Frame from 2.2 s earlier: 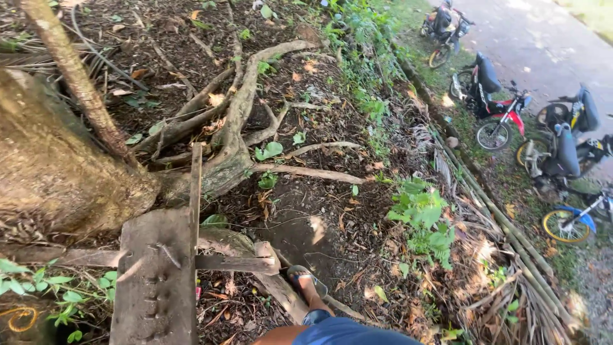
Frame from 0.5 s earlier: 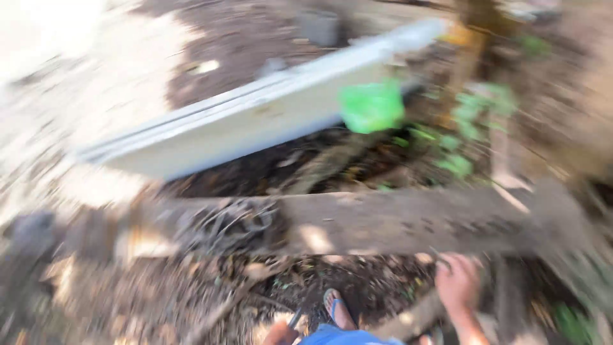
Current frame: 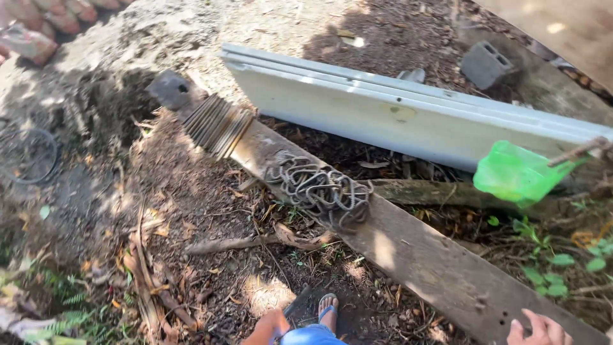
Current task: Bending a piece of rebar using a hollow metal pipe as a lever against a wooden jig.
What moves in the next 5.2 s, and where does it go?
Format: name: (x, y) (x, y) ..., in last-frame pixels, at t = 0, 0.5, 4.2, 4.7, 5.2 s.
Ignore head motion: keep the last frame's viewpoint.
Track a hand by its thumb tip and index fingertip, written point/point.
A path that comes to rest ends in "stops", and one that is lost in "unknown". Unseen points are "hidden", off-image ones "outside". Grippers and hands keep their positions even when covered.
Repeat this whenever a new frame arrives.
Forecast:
hollow silver metal pipe: (290, 309) (280, 305) hidden hidden (354, 342)
right hand: (517, 321)/(525, 315) (544, 322)/(554, 319) outside outside outside

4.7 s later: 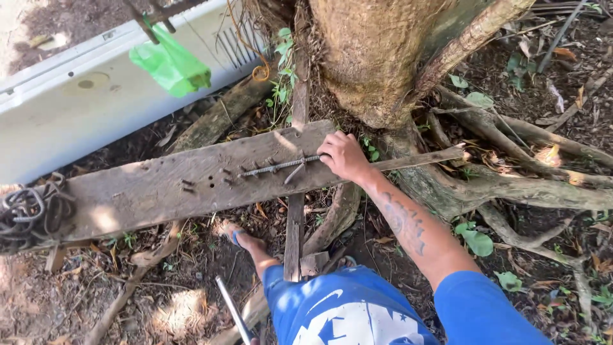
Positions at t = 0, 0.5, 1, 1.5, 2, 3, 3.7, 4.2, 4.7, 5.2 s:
hollow silver metal pipe: hidden (209, 282) (205, 280) (383, 174) (432, 202) (438, 168) (417, 159) stops
short ribbed rebar piece: (281, 166) (289, 168) (291, 170) (291, 170) (297, 163) (302, 164) stops
right hand: (319, 158)/(321, 155) (323, 161)/(322, 157) (335, 178)/(335, 172) (356, 199)/(351, 197) (436, 231)/(441, 230) (417, 171)/(413, 160) (403, 165)/(394, 149) (400, 162)/(390, 148) (414, 171)/(416, 161) (481, 162)/(488, 163)

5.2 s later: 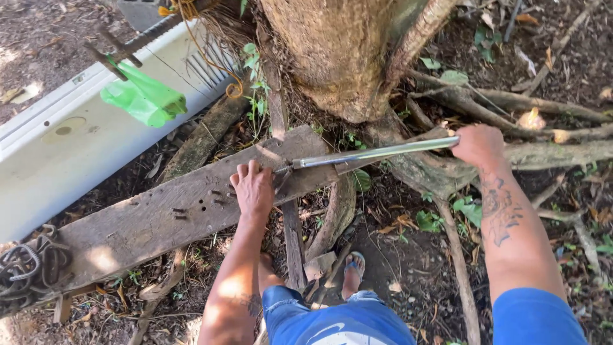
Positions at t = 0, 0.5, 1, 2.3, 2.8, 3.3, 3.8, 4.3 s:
hollow silver metal pipe: (388, 151) (399, 180) (394, 206) (364, 224) (316, 267) (311, 246) (328, 259) (324, 269)
short ribbed rebar piece: (278, 172) (282, 173) (280, 175) (255, 182) (250, 182) (258, 165) (260, 171) (254, 179)
left hand: (270, 176)/(269, 174) (270, 175)/(268, 176) (270, 177)/(268, 176) (437, 285)/(420, 282) outside/(318, 344) (332, 336)/(333, 325) (364, 328)/(350, 327) (363, 331)/(348, 331)
right hand: (452, 143)/(459, 142) (478, 199)/(483, 201) (457, 236)/(470, 241) (441, 288)/(447, 294) outside (330, 341)/(334, 332) (341, 342)/outside outside

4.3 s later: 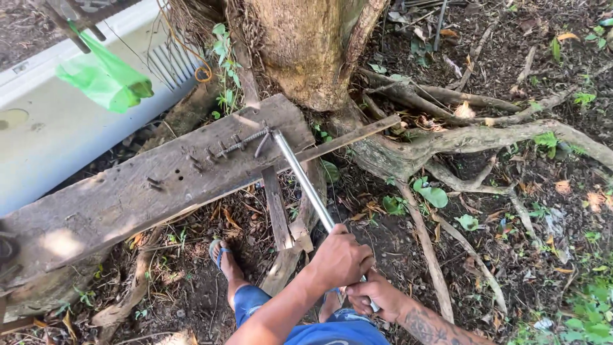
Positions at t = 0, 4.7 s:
short ribbed rebar piece: (245, 142) (262, 139)

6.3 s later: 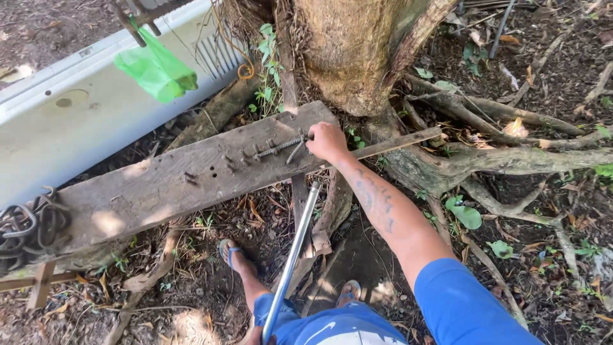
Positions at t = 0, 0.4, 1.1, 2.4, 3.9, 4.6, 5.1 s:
hollow silver metal pipe: (289, 264) (291, 263) (291, 264) (299, 246) (418, 177) (428, 142) (416, 129)
short ribbed rebar piece: (284, 146) (321, 122) (297, 139) stops
left hand: (267, 340)/(261, 323) (274, 336)/(265, 318) (281, 336)/(271, 322) (284, 322)/(277, 315) (276, 160)/(274, 160) stops
right hand: (310, 142)/(310, 140) (349, 108)/(352, 105) (269, 143)/(267, 143) (331, 197)/(332, 190) (407, 182)/(406, 164) (419, 151)/(411, 135) (409, 138)/(402, 126)

